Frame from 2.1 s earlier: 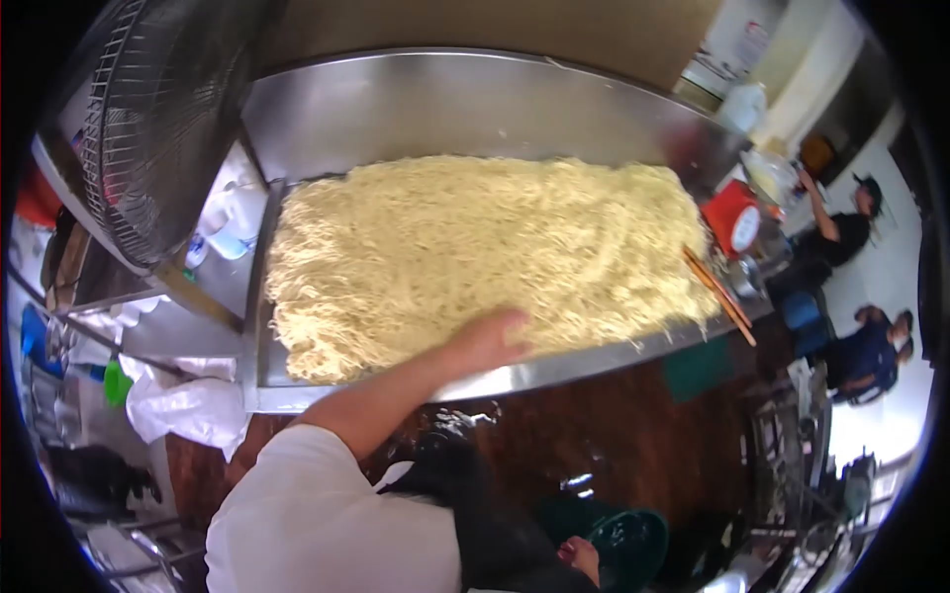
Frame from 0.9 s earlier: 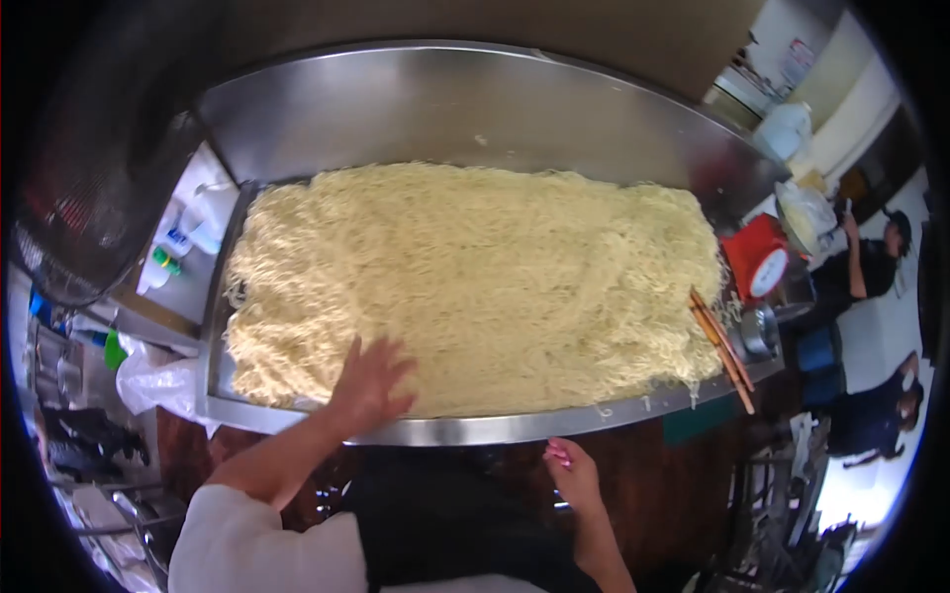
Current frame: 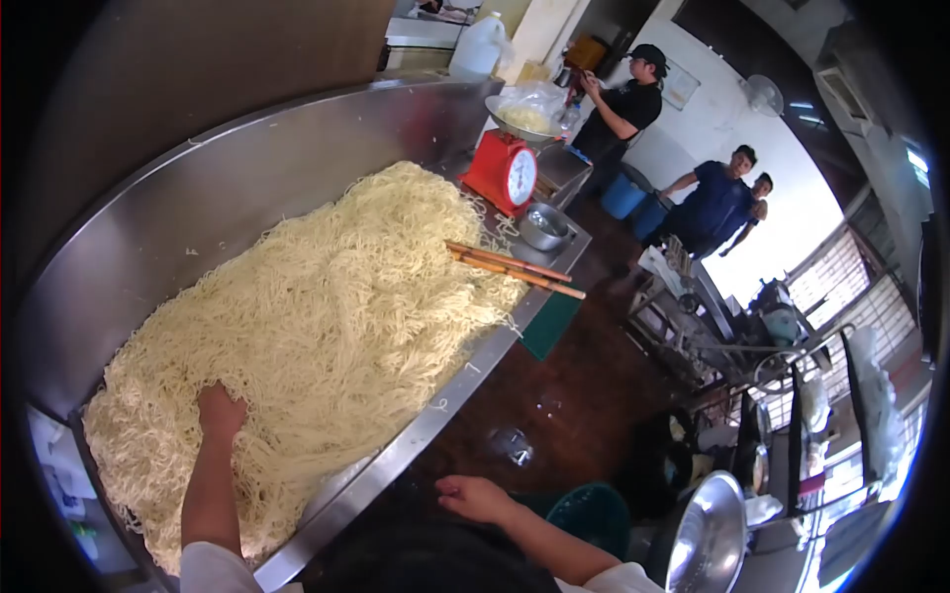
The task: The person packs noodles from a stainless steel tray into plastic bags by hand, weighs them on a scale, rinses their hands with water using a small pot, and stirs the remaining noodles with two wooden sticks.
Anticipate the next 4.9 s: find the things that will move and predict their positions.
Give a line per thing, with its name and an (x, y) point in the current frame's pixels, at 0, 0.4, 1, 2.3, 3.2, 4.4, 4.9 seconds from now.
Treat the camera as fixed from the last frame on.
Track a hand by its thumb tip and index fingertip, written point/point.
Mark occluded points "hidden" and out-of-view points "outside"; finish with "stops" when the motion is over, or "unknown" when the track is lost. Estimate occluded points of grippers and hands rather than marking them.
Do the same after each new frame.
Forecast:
large pile of yellow noodles: (304, 348) (304, 348) (304, 348) (304, 348) (304, 348) (274, 376) (278, 373)
left hand: (240, 403)/(224, 388) (241, 404)/(224, 388) (240, 406)/(224, 389) (255, 426)/(237, 415) (258, 426)/(236, 412) (103, 410)/(94, 406) (120, 361)/(99, 339)
right hand: (445, 502)/(442, 486) (454, 499)/(452, 483) (814, 549)/(803, 528) outside/(782, 565) (768, 558)/(781, 505) (437, 405)/(434, 367) (477, 379)/(476, 354)

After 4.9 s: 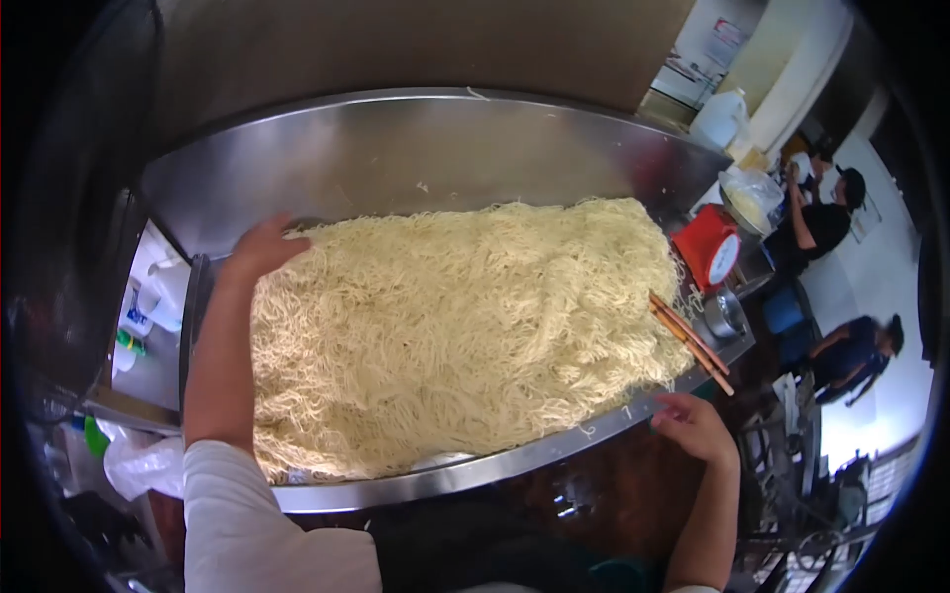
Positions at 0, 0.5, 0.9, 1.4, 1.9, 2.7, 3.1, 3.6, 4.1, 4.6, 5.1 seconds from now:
pair of wooden sticks: (692, 341) (692, 341) (692, 341) (692, 341) (692, 341) (667, 324) (728, 288) (716, 274) (685, 272) (711, 317) (711, 310)
large pile of yellow noodles: (460, 334) (486, 308) (462, 323) (436, 327) (472, 319) (601, 292) (532, 313) (481, 334) (459, 336) (433, 326) (433, 326)
left hand: (312, 245)/(293, 214) (563, 356)/(536, 334) (362, 325)/(343, 315) (354, 320)/(330, 316) (376, 349)/(361, 344) (625, 280)/(597, 250) (659, 302)/(640, 292) (591, 294)/(567, 287) (586, 298)/(557, 288) (620, 341)/(603, 324) (603, 407)/(579, 404)
right hand: (658, 423)/(662, 402) (597, 322)/(589, 298) (482, 278)/(481, 260) (484, 317)/(491, 302) (522, 362)/(520, 325) (691, 347)/(691, 330) (757, 312)/(753, 302) (749, 294)/(742, 284) (705, 296)/(700, 287) (706, 315)/(708, 308) (765, 191)/(762, 190)

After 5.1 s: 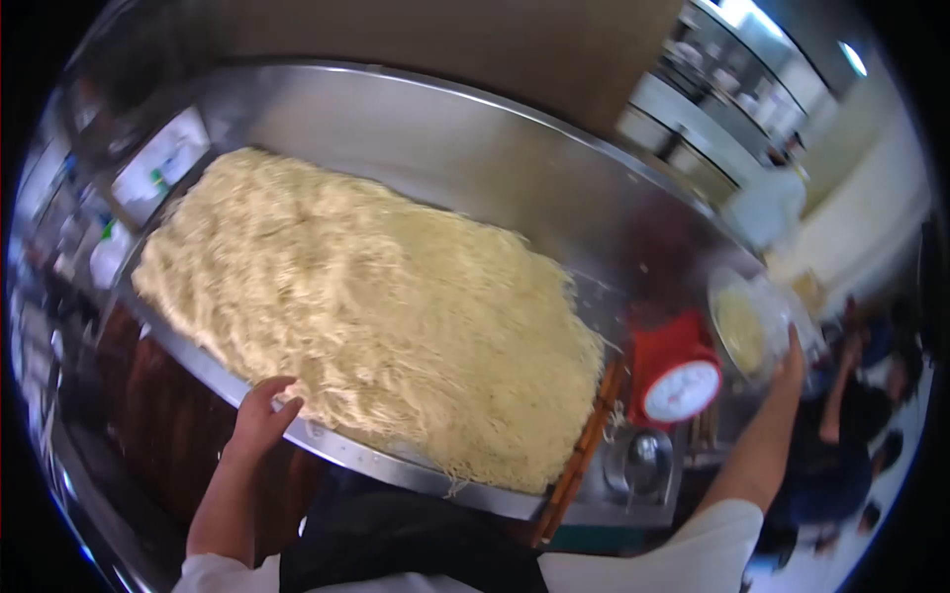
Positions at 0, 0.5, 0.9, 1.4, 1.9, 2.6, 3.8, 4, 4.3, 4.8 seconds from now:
clear plastic bag of noodles: (757, 322) (781, 265) (450, 189) (183, 288) (162, 266) (183, 277) (153, 279) (176, 308) (183, 307) (154, 286)
large pile of yellow noodles: (378, 311) (378, 311) (378, 311) (378, 311) (378, 311) (164, 206) (125, 201) (185, 215) (231, 232) (191, 220)
left hand: (300, 403)/(291, 383) (251, 381)/(244, 361) (189, 306)/(196, 297) (165, 280)/(184, 263) (148, 280)/(156, 262) (149, 313)/(162, 301) (132, 246)/(139, 239) (142, 291)/(152, 276) (153, 290)/(158, 290) (137, 236)/(135, 247)
right hand: (792, 325)/(792, 326) (851, 199)/(847, 190) (442, 50)/(434, 53) (162, 257)/(166, 261) (136, 236)/(136, 239) (210, 175)/(218, 152) (227, 43)/(232, 43) (244, 217)/(264, 196) (237, 272)/(244, 253) (228, 262)/(247, 262)

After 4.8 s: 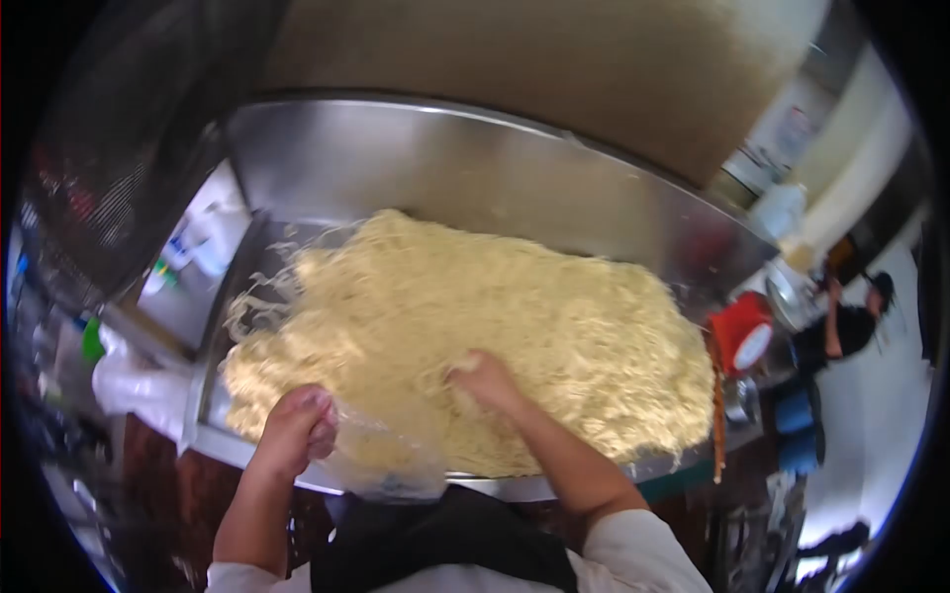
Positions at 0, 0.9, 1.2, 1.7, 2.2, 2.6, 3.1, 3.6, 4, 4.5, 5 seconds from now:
clear plastic bag of noodles: (383, 449) (382, 448) (395, 452) (373, 442) (339, 460) (311, 478) (324, 442) (315, 421) (307, 417) (281, 451) (298, 457)
large pile of yellow noodles: (468, 348) (515, 351) (500, 354) (373, 370) (274, 424) (274, 424) (274, 424) (274, 424) (385, 363) (336, 363) (347, 372)
left hand: (324, 396)/(329, 414) (310, 386)/(342, 401) (320, 389)/(349, 409) (337, 337)/(363, 340) (314, 343)/(316, 323) (340, 416)/(336, 403) (272, 364)/(281, 362) (227, 353)/(239, 349) (240, 374)/(254, 369) (235, 381)/(251, 379) (364, 414)/(349, 374)
right hand: (449, 372)/(460, 362) (441, 392)/(435, 361) (477, 391)/(482, 360) (466, 324)/(446, 313) (343, 368)/(322, 370) (320, 389)/(308, 390) (325, 428)/(327, 421) (375, 389)/(369, 373) (366, 389)/(349, 370) (361, 382)/(355, 369) (280, 398)/(284, 382)

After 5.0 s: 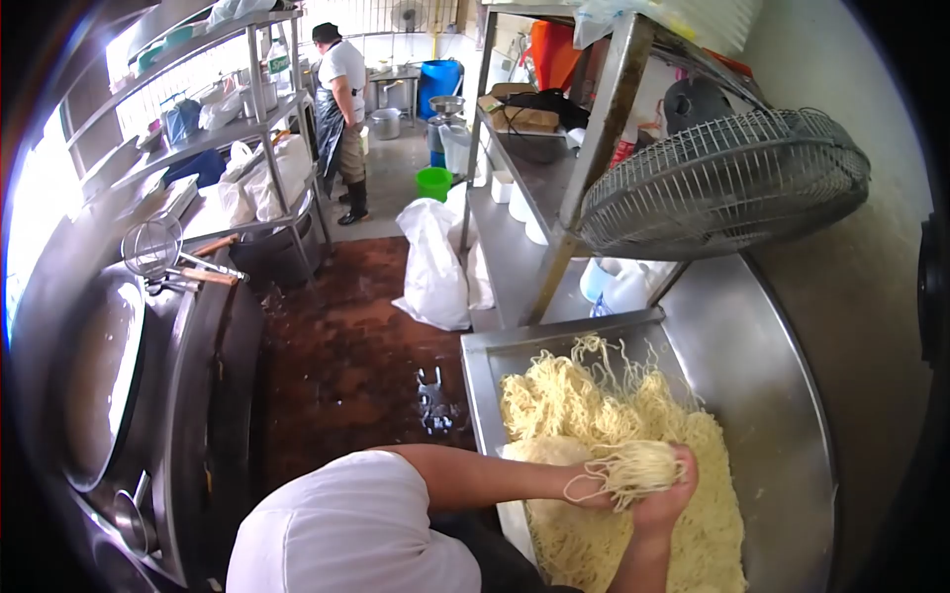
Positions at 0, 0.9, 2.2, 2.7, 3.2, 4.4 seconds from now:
clear plastic bag of noodles: (546, 471) (539, 482) (559, 446) (540, 472) (555, 466) (585, 484)
large pile of yellow noodles: (646, 482) (646, 482) (647, 477) (647, 486) (647, 486) (644, 516)
left hand: (619, 510)/(646, 485) (572, 490)/(574, 476) (599, 394)/(613, 395) (623, 500)/(641, 481) (661, 475)/(676, 458) (708, 470)/(717, 450)
right hand: (647, 461)/(657, 457) (640, 528)/(661, 509) (596, 499)/(609, 484) (623, 499)/(641, 464) (736, 533)/(740, 527) (705, 570)/(718, 552)

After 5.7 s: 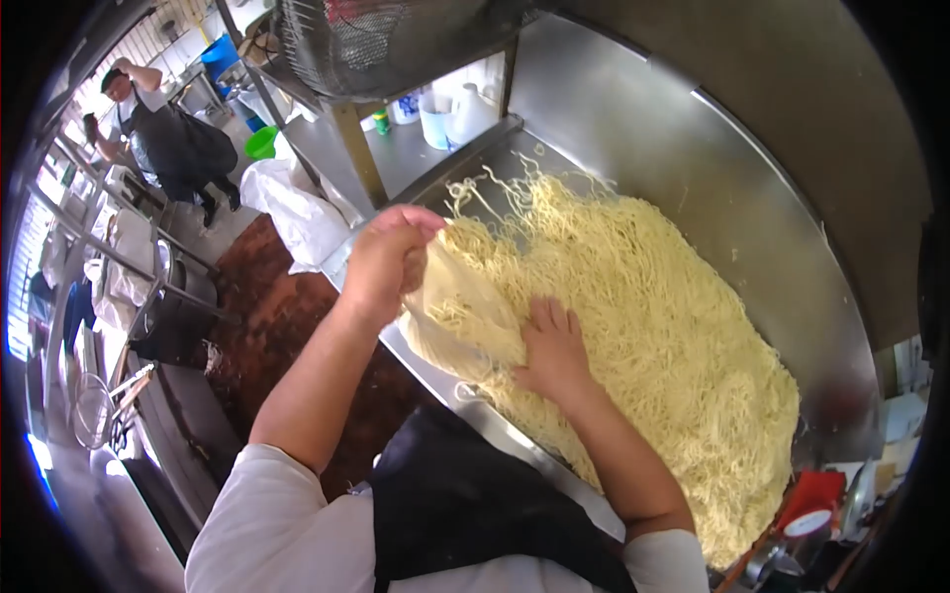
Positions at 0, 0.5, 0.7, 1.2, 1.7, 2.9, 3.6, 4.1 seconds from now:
clear plastic bag of noodles: (457, 314) (460, 356) (454, 361) (446, 369) (431, 374) (489, 364) (463, 338) (449, 340)
left hand: (431, 240)/(441, 227) (566, 370)/(585, 330) (548, 349)/(567, 316) (455, 354)/(447, 336) (485, 328)/(492, 315) (496, 362)/(482, 349) (409, 337)/(397, 327) (412, 300)/(423, 276)
right hand: (525, 358)/(530, 328) (552, 326)/(561, 305) (570, 369)/(570, 352) (689, 317)/(692, 310) (483, 355)/(483, 325) (565, 399)/(561, 390) (658, 353)/(668, 326) (506, 365)/(511, 358)

